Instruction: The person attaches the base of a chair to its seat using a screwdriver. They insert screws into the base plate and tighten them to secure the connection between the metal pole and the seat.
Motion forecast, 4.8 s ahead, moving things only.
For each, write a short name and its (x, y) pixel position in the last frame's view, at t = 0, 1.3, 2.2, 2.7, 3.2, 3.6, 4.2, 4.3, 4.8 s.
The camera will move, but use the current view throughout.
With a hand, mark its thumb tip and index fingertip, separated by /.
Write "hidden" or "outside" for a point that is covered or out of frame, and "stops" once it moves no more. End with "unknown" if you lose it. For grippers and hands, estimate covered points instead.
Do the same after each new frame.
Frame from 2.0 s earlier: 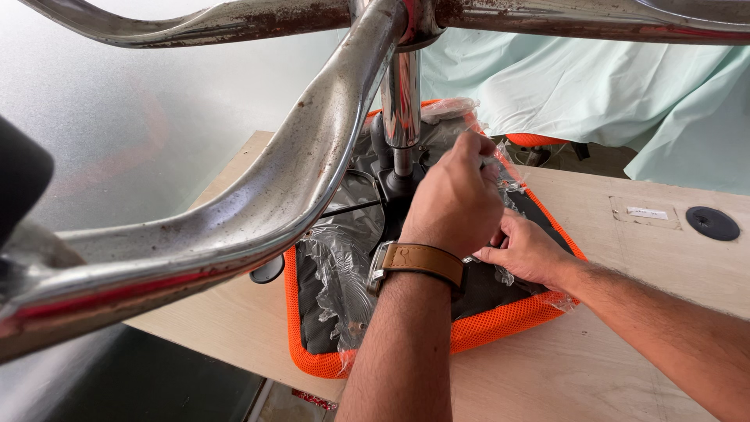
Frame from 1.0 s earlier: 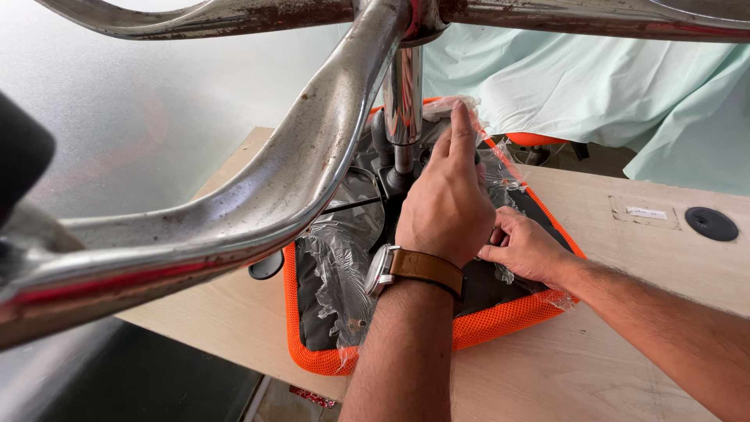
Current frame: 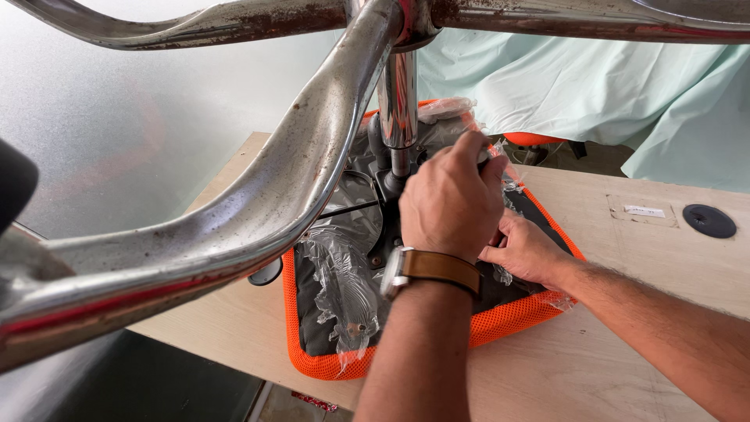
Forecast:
black-handled screwdriver with silver cap: (484, 156) (439, 187) (469, 167) (475, 166) (482, 162) (483, 166) (498, 158) (497, 158) (490, 156)
left hand: (502, 158)/(480, 151) (445, 174)/(422, 190) (481, 159)/(454, 166) (488, 156)/(460, 158) (496, 153)/(469, 152) (495, 154)/(467, 158) (514, 160)/(487, 147) (519, 147)/(496, 139) (527, 127)/(518, 113)
right hand: (474, 252)/(479, 240) (466, 230)/(474, 225) (475, 235)/(481, 231) stops

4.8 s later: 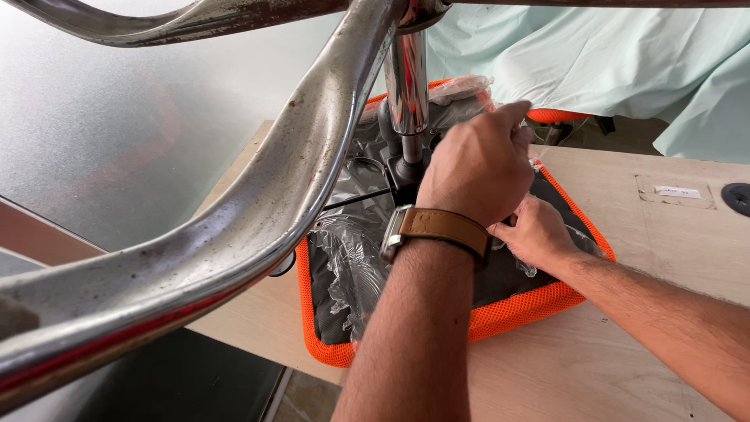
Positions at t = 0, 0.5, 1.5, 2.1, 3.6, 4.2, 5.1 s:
black-handled screwdriver with silver cap: (501, 144) (494, 142) (476, 140) (463, 189) (488, 196) (554, 169) (570, 156)
small metal screw: hidden hidden (487, 213) (511, 241) (559, 252) hidden hidden
left hand: (541, 112)/(532, 95) (502, 138)/(493, 122) (496, 143)/(466, 115) (459, 161)/(431, 133) (504, 196)/(473, 151) (578, 173)/(536, 121) (605, 151)/(564, 112)
right hand: (487, 224)/(499, 216) (481, 223)/(498, 217) (484, 220)/(488, 215) (511, 252)/(511, 245) (561, 259)/(559, 248) (556, 259)/(556, 247) (555, 262)/(561, 256)

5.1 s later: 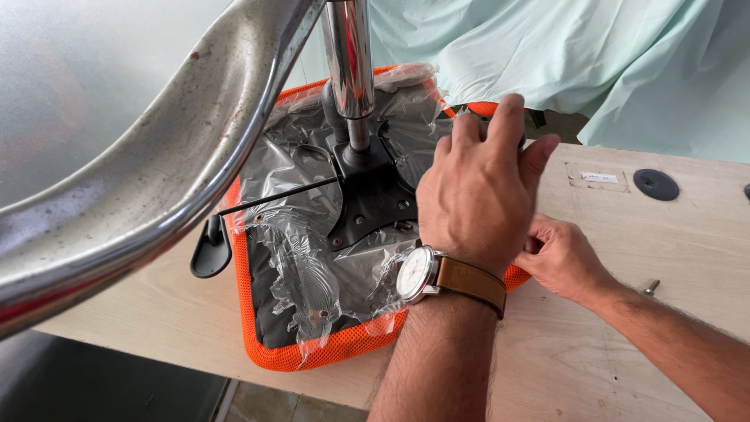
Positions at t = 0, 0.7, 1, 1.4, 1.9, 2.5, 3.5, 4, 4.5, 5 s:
black-handled screwdriver with silver cap: (519, 143) (540, 109) hidden hidden hidden hidden (530, 142) (509, 131) (513, 159) (478, 141)
left hand: (552, 138)/(514, 97) (541, 108)/(536, 93) (576, 127)/(543, 109) (603, 152)/(552, 140) (576, 131)/(528, 125) (559, 125)/(544, 108) (555, 137)/(522, 127) (524, 129)/(502, 90) (534, 149)/(502, 153) (499, 124)/(472, 116)
right hand: (502, 251)/(507, 245) (498, 250)/(500, 241) (494, 247)/(501, 234) (493, 252)/(502, 246) (491, 258)/(495, 250) (491, 256)/(496, 241) (483, 257)/(486, 231) (483, 254)/(493, 240) (488, 261)/(495, 238) (509, 234)/(507, 233)

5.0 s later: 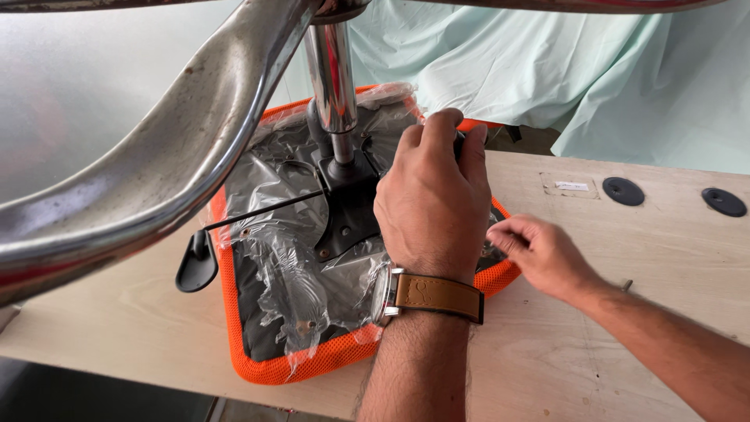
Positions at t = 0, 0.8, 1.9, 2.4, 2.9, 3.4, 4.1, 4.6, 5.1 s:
black-handled screwdriver with silver cap: (459, 145) (461, 180) (461, 182) (509, 139) (515, 132) hidden hidden (546, 163) (556, 183)
left hand: (477, 129)/(453, 123) (472, 172)/(451, 155) (473, 173)/(451, 154) (527, 141)/(496, 110) (530, 150)/(502, 123) (533, 155)/(508, 124) (536, 161)/(509, 129) (593, 183)/(570, 147) (605, 200)/(586, 166)
right hand: (494, 236)/(491, 236) (501, 244)/(493, 239) (491, 245)/(485, 235) (486, 249)/(499, 247) (485, 251)/(496, 245) (487, 251)/(494, 244) (487, 253)/(495, 244) (489, 261)/(494, 246) (489, 259)/(492, 244)

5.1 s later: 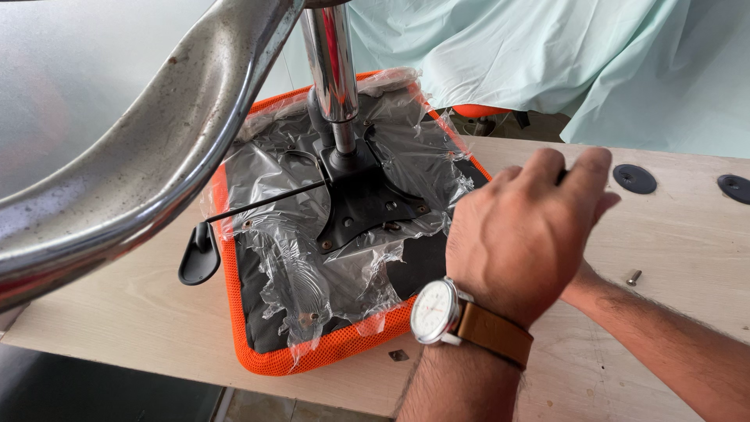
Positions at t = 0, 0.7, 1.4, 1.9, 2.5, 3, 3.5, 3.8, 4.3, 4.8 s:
black-handled screwdriver with silver cap: (562, 177) hidden hidden (562, 147) (536, 131) (517, 119) (551, 140) (555, 154) (558, 114) (577, 117)
left hand: (615, 195)/(595, 159) (530, 138)/(513, 142) (559, 167)/(563, 122) (578, 145)/(555, 144) (571, 137)/(539, 131) (532, 115)/(503, 132) (575, 151)/(531, 147) (591, 139)/(554, 110) (547, 141)/(539, 81) (579, 119)/(565, 108)

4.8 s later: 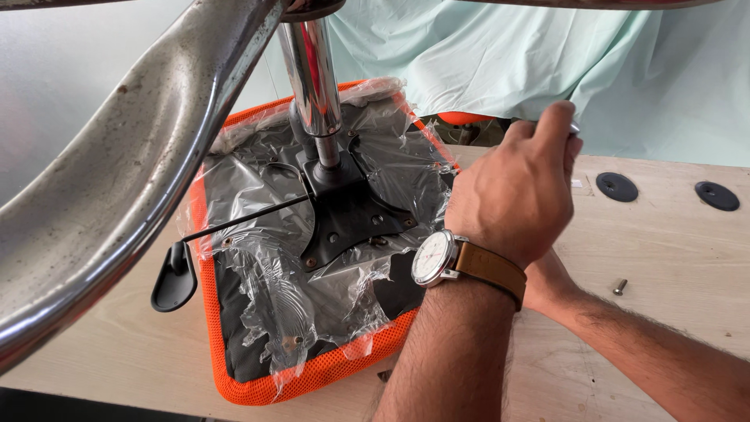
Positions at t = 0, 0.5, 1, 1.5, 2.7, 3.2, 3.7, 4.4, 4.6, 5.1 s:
black-handled screwdriver with silver cap: (573, 131) (528, 140) (515, 140) (499, 131) hidden hidden hidden (532, 157) (521, 168) (471, 175)
left hand: (575, 134)/(560, 122) (567, 136)/(535, 125) (549, 139)/(497, 127) (531, 123)/(495, 120) (564, 133)/(567, 92) (574, 154)/(553, 117) (552, 169)/(539, 147) (556, 173)/(521, 154) (555, 166)/(496, 165) (490, 183)/(457, 172)
right hand: (475, 274)/(478, 239) (483, 269)/(489, 255) (484, 270)/(490, 252) (473, 271)/(494, 269) (478, 268)/(484, 248) (474, 275)/(479, 243) (470, 277)/(475, 247) (478, 274)/(488, 249) (473, 273)/(485, 244) (492, 250)/(498, 244)

